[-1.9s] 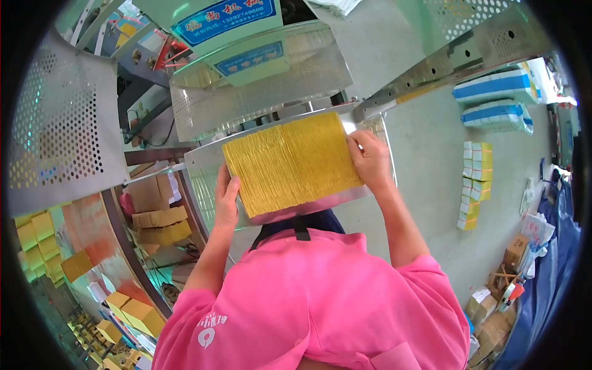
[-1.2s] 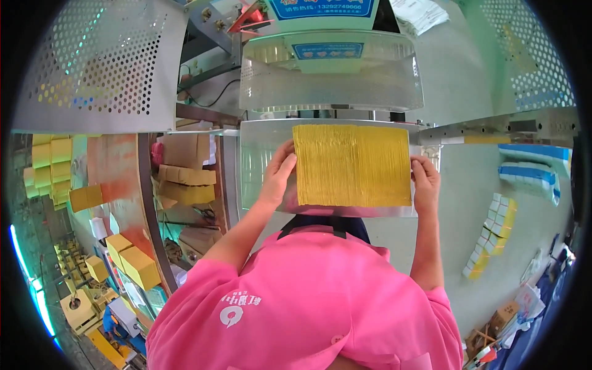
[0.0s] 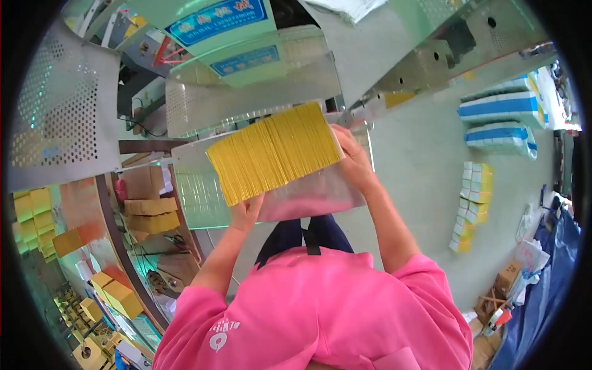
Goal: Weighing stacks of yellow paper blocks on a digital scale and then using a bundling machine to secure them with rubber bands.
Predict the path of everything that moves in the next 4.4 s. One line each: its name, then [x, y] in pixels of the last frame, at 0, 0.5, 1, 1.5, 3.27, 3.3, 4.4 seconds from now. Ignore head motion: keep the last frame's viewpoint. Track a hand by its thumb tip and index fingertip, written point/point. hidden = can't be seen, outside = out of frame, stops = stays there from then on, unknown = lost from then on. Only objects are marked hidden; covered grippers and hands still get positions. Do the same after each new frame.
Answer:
yellow paper stack: [275, 153] [302, 138] [294, 139] [303, 138] [290, 159] [290, 154] [282, 110]
left hand: [260, 191]/[253, 178] [282, 175]/[274, 163] [277, 178]/[271, 168] [280, 176]/[274, 162] [233, 162]/[248, 150] [233, 158]/[246, 145] [239, 117]/[242, 103]
right hand: [333, 144]/[324, 129] [370, 157]/[368, 140] [259, 162]/[240, 118] [272, 165]/[255, 137] [344, 145]/[333, 131] [344, 141]/[333, 127] [336, 103]/[327, 92]

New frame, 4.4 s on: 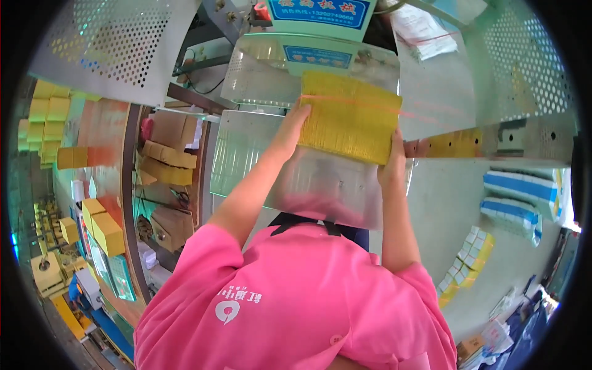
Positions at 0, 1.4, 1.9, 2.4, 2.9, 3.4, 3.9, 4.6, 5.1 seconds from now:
yellow paper stack: [349, 117] [312, 173] [312, 174] [312, 171] [313, 172] [318, 171] [319, 170] [307, 162] [363, 260]
left hand: [311, 107]/[314, 95] [262, 176]/[256, 166] [267, 172]/[264, 167] [260, 147]/[284, 146] [270, 139]/[272, 140] [263, 130]/[265, 136] [259, 126]/[267, 127] [256, 134]/[268, 136] [317, 200]/[329, 206]
right hand: [398, 131]/[391, 118] [357, 170]/[363, 153] [359, 167]/[367, 139] [371, 161]/[365, 146] [380, 174]/[374, 164] [366, 176]/[362, 165] [370, 182]/[367, 171] [348, 169]/[355, 157] [386, 265]/[392, 250]

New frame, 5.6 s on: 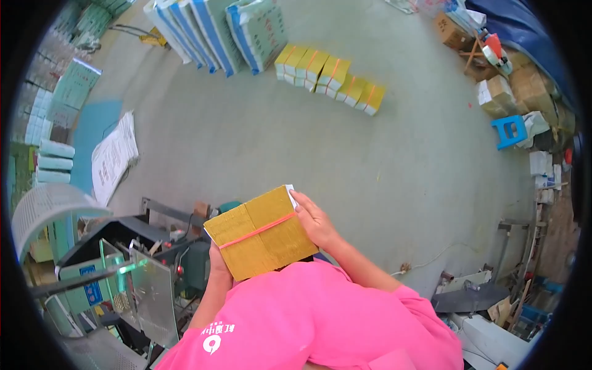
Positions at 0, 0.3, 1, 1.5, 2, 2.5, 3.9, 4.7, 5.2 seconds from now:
yellow paper stack: [261, 233] [309, 139] [365, 75] [355, 79] [354, 78] [354, 78] [354, 76] [354, 71] hidden
left hand: [217, 227]/[236, 218] [262, 141]/[279, 141] [344, 89]/[352, 92] [345, 95]/[349, 95] [335, 97]/[336, 105] [324, 78]/[320, 84] [336, 91]/[345, 97] [351, 179]/[356, 186] [396, 189]/[399, 190]
right hand: [297, 208]/[293, 193] [349, 134]/[342, 131] [375, 72]/[370, 79] [358, 72]/[357, 79] [355, 68]/[354, 70] [340, 66]/[338, 67] [371, 81]/[370, 88] [386, 112]/[378, 109] [331, 136]/[321, 137]

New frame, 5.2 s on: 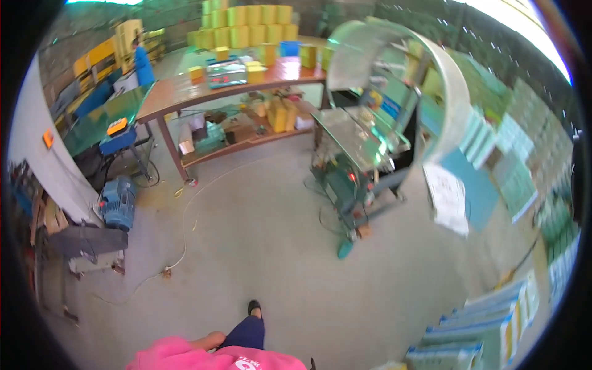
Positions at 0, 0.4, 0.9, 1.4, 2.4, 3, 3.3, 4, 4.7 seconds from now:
left hand: [229, 339]/[224, 340] [245, 242]/[248, 249] [263, 160]/[267, 167] [245, 106]/[242, 110] [230, 67]/[230, 71] [229, 71]/[229, 72] [230, 70]/[228, 69] [231, 65]/[231, 68] [231, 64]/[229, 68]
right hand: [320, 347]/[326, 342] [280, 253]/[283, 249] [253, 159]/[250, 161] [255, 119]/[254, 121] [239, 67]/[240, 66] [242, 68]/[243, 68] [241, 69]/[240, 69] [238, 67]/[235, 66] [238, 66]/[234, 65]

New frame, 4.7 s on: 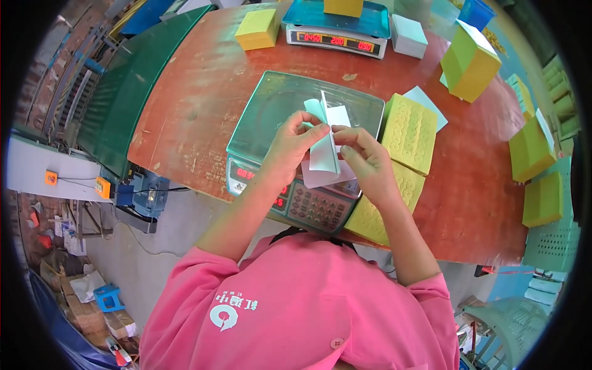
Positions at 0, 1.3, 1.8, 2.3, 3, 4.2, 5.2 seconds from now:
white paper sheet: [318, 136] [323, 137] [319, 134] [321, 135] [287, 124] [566, 192] [562, 198]
white paper sheet: [330, 131] [341, 128] [331, 133] [335, 128] [405, 128] [504, 190] [521, 241]
left hand: [327, 126]/[320, 125] [328, 132]/[330, 134] [330, 128]/[331, 131] [329, 130]/[331, 132] [254, 126]/[243, 68] [561, 182]/[561, 178] [566, 182]/[568, 174]
right hand: [346, 151]/[337, 139] [357, 148]/[356, 131] [341, 157]/[339, 134] [340, 157]/[343, 131] [431, 147]/[432, 154] [511, 198]/[510, 198] [526, 241]/[524, 239]

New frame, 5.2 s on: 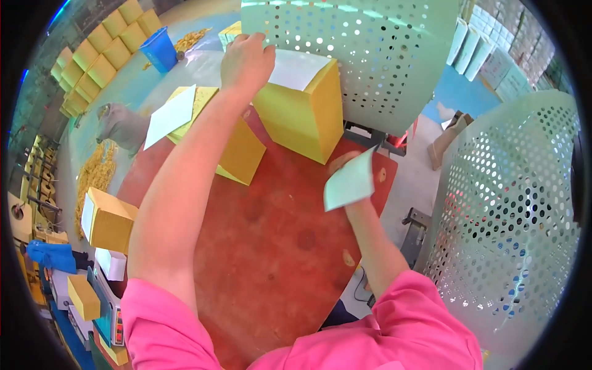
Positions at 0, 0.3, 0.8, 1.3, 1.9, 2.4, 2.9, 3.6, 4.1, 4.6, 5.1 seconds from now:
yellow paper stack: [302, 109] [311, 110] [302, 176] [282, 346] outside [450, 345] [443, 342] [448, 345] stops
white paper sheet: [294, 69] [307, 70] [295, 138] outside outside [437, 346] hidden hidden hidden hidden hidden
white paper sheet: [350, 180] [349, 140] [323, 215] [343, 348] outside [469, 361] [468, 342] [472, 348] [473, 349] [476, 344] [479, 345]
left hand: [271, 48]/[261, 39] [282, 66]/[270, 65] [290, 132]/[281, 112] outside/[292, 359] outside [441, 347]/[443, 332] [439, 337]/[440, 330] [443, 340]/[443, 332] [441, 341]/[439, 333] stops
right hand: [356, 164]/[350, 170] [347, 130]/[344, 127] [348, 204]/[342, 199] [330, 341]/[325, 344] outside/[375, 369] [475, 356]/[473, 353] [467, 344]/[466, 342] [474, 350]/[471, 343] [478, 347]/[475, 342] [477, 347]/[476, 345] [479, 347]/[480, 346]

